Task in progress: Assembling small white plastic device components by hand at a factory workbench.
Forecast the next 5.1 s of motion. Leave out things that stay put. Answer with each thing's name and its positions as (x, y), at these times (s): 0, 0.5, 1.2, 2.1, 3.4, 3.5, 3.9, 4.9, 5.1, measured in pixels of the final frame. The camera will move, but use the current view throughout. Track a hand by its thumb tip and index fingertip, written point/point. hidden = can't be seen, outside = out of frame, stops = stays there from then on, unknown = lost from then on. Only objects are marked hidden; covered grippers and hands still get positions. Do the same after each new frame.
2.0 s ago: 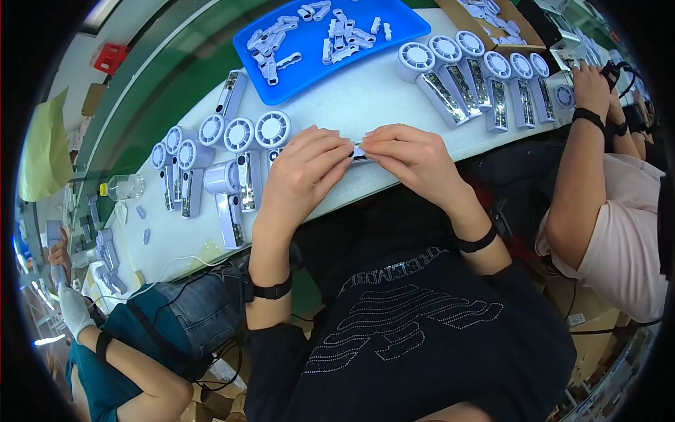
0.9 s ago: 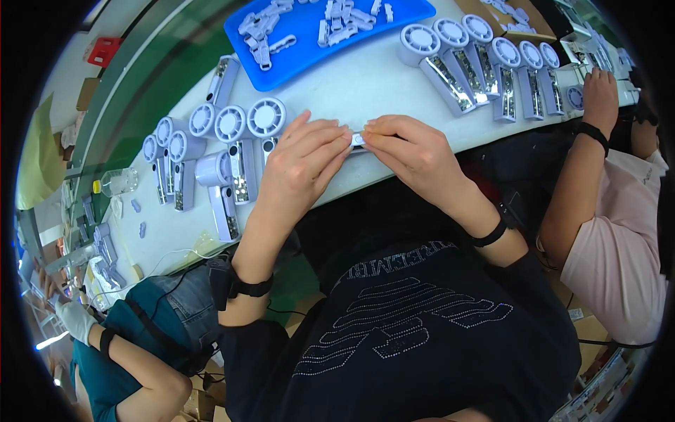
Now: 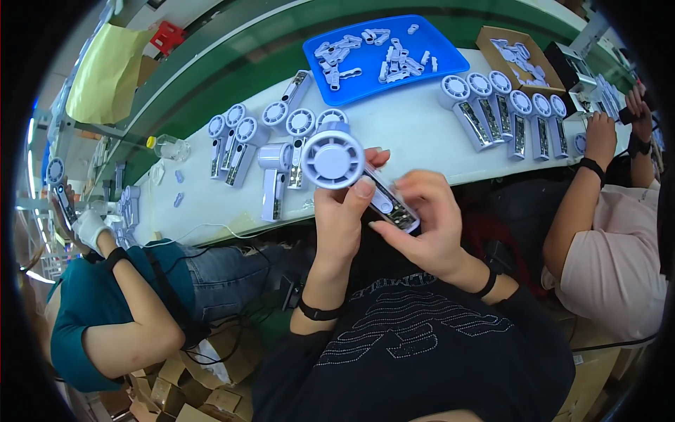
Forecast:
lavender handheld fan: (356, 177) (356, 167) (344, 166) (397, 155) (398, 146) (397, 146) (395, 149) (367, 170) (351, 192)
small lavender cover with black display: (376, 194) hidden hidden (404, 184) (405, 170) (404, 170) (401, 175) (381, 201) (325, 210)
left hand: (373, 178)/(370, 152) (387, 174)/(382, 149) (369, 185)/(361, 144) (431, 206)/(400, 168) (432, 208)/(404, 159) (431, 206)/(404, 159) (428, 199)/(402, 159) (386, 190)/(391, 158) (360, 200)/(355, 173)
right hand: (377, 219)/(393, 188) (365, 217)/(358, 188) (350, 215)/(354, 200) (368, 209)/(364, 190) (387, 194)/(367, 187) (386, 194)/(366, 187) (381, 196)/(364, 184) (365, 225)/(374, 201) (386, 227)/(389, 199)

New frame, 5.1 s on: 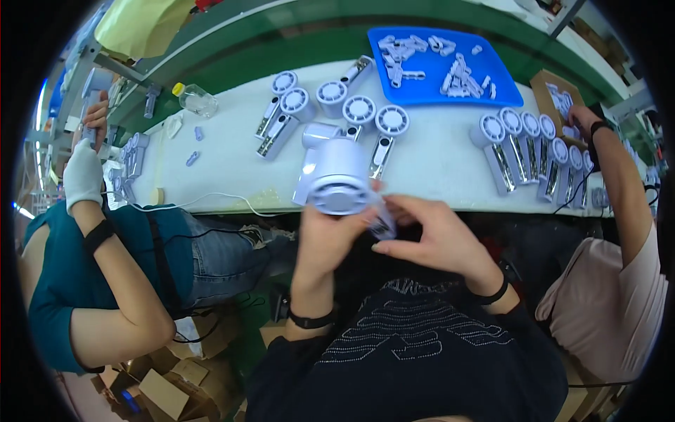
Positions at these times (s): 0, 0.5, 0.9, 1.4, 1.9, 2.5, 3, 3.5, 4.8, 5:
lavender handheld fan: (350, 192) (215, 187) (158, 237) stops
lavender handheld fan: (494, 148) (494, 148) (494, 148) (328, 198) (328, 201) (328, 197) (330, 190) (294, 220) (276, 243) (270, 238)
small lavender cover with black display: (325, 210) (217, 231) (159, 243) stops
small lavender cover with black display: hidden hidden (452, 158) (356, 177) (342, 198) (341, 195) (343, 191) (331, 219) (296, 250) (291, 255)
left hand: (360, 200)/(355, 173) (222, 187)/(203, 194) (376, 151)/(383, 121) (325, 210)/(305, 174) (335, 205)/(337, 187) (333, 204)/(335, 192) (334, 208)/(338, 194) (316, 237)/(306, 209) (304, 254)/(303, 219) (291, 248)/(293, 215)
right hand: (386, 228)/(389, 200) (383, 116)/(384, 105) (437, 161)/(440, 141) (368, 186)/(362, 173) (355, 201)/(347, 192) (353, 204)/(347, 192) (353, 208)/(348, 191) (336, 233)/(339, 208) (304, 281)/(304, 253) (299, 278)/(299, 247)

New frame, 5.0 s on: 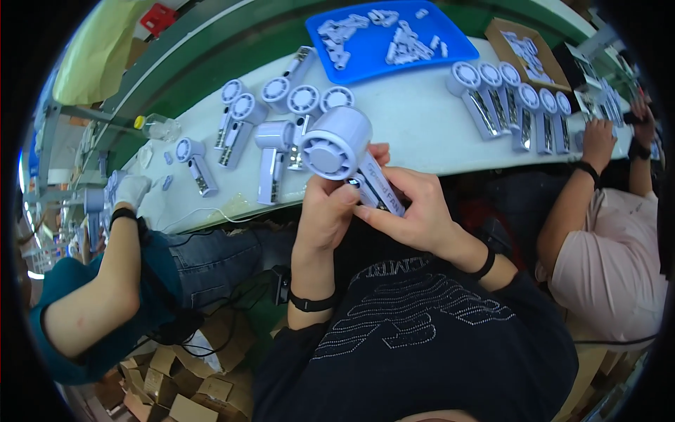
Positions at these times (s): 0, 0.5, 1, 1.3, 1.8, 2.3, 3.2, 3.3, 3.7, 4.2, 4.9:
lavender handheld fan: (351, 161) (198, 100) (201, 101) (202, 113) stops
lavender handheld fan: (471, 94) (471, 94) (471, 94) (471, 94) (408, 133) (377, 162) (383, 162) stops
small lavender cover with black display: (360, 190) (276, 149) (223, 127) (201, 118) stops
small lavender cover with black display: hidden hidden hidden (400, 58) (436, 180) (387, 164) (392, 163) (392, 161) (393, 167) (396, 165) (390, 168)
left hand: (367, 179)/(371, 150) (212, 99)/(194, 109) (217, 95)/(200, 101) (361, 38)/(359, 18) (389, 146)/(381, 106) (371, 175)/(372, 145) (381, 169)/(386, 155) (380, 168)/(385, 155) (379, 172)/(386, 159) (382, 172)/(389, 161) (376, 170)/(384, 159)
right hand: (363, 216)/(367, 185) (387, 73)/(394, 59) (346, 67)/(356, 55) (386, 69)/(390, 51) (432, 199)/(436, 186) (402, 174)/(394, 161) (402, 172)/(402, 161) (402, 173)/(402, 162) (407, 180)/(403, 167) (406, 179)/(404, 166) (401, 178)/(399, 166)

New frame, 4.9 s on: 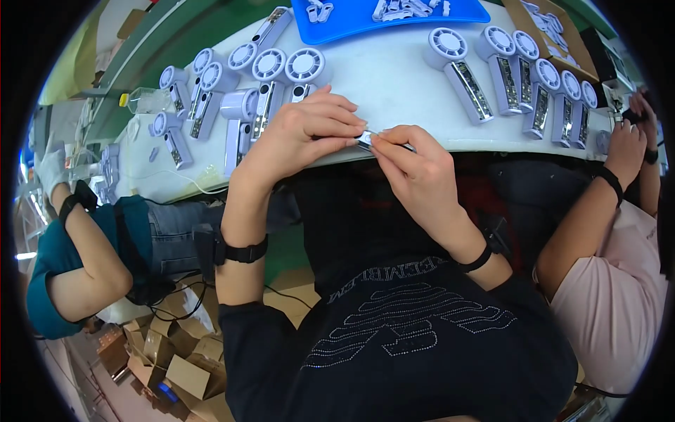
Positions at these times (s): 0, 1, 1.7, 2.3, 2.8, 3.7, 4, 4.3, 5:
left hand: (349, 140)/(359, 128) (359, 138)/(365, 124) (353, 140)/(365, 127) (357, 149)/(366, 135) (362, 151)/(365, 130) (359, 150)/(364, 121) (360, 149)/(365, 121) (359, 147)/(365, 118) (352, 143)/(360, 129)
right hand: (378, 150)/(375, 137) (389, 144)/(384, 129) (387, 149)/(382, 134) (383, 159)/(384, 140) (384, 160)/(383, 139) (390, 152)/(389, 135) (385, 153)/(386, 140) stops

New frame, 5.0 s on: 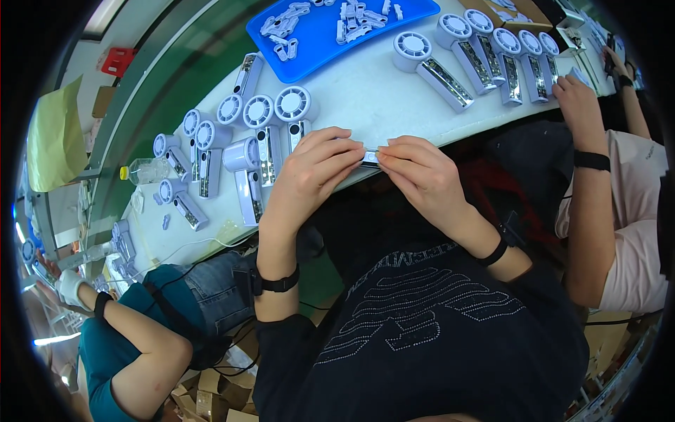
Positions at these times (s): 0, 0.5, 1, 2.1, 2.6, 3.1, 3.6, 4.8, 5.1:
lavender handheld fan: (359, 159) (359, 159) (354, 156) (319, 189) (282, 187) (188, 204) (184, 211) (184, 211) hidden
lavender handheld fan: hidden hidden (410, 62) (410, 62) (410, 62) (410, 62) (410, 62) (374, 129) (362, 133)
small lavender cover with black display: (370, 156) (370, 158) (371, 158) (354, 219) (235, 211) (189, 209) (174, 227) hidden hidden
small lavender cover with black display: hidden hidden hidden hidden hidden hidden hidden (403, 122) (374, 132)
left hand: (354, 164)/(357, 150) (351, 166)/(356, 152) (352, 173)/(359, 156) (356, 198)/(356, 159) (305, 191)/(269, 158) (190, 201)/(177, 217) (250, 76)/(234, 70) (354, 151)/(330, 113) (356, 144)/(356, 115)
right hand: (386, 166)/(383, 154) (385, 170)/(381, 156) (382, 175)/(378, 158) (353, 237)/(344, 205) (339, 206)/(328, 160) (295, 45)/(301, 28) (295, 73)/(304, 58) (419, 131)/(418, 120) (393, 138)/(391, 125)

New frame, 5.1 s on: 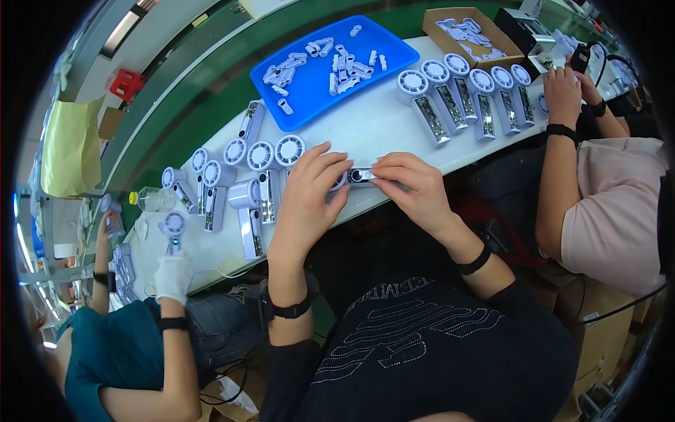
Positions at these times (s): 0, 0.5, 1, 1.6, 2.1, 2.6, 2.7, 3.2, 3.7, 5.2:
lavender handheld fan: (347, 177) (351, 175) (352, 174) (355, 173) (356, 175) (351, 170) (349, 170) (316, 221) (327, 216) (380, 195)
small lavender cover with black display: (361, 175) (362, 173) (361, 177) (362, 175) (362, 177) (363, 170) (361, 168) (353, 228) (359, 237) (405, 214)
left hand: (345, 187)/(345, 161) (354, 184)/(354, 168) (350, 187)/(352, 172) (351, 186)/(352, 173) (350, 185)/(350, 174) (354, 191)/(356, 169) (356, 187)/(355, 165) (348, 218)/(341, 183) (360, 224)/(355, 193) (425, 267)/(392, 202)
right hand: (378, 181)/(376, 169) (374, 179)/(371, 167) (375, 185)/(371, 175) (377, 186)/(372, 174) (377, 185)/(372, 174) (376, 188)/(370, 169) (378, 187)/(374, 167) (367, 234)/(372, 205) (353, 258)/(344, 232) (406, 246)/(372, 237)

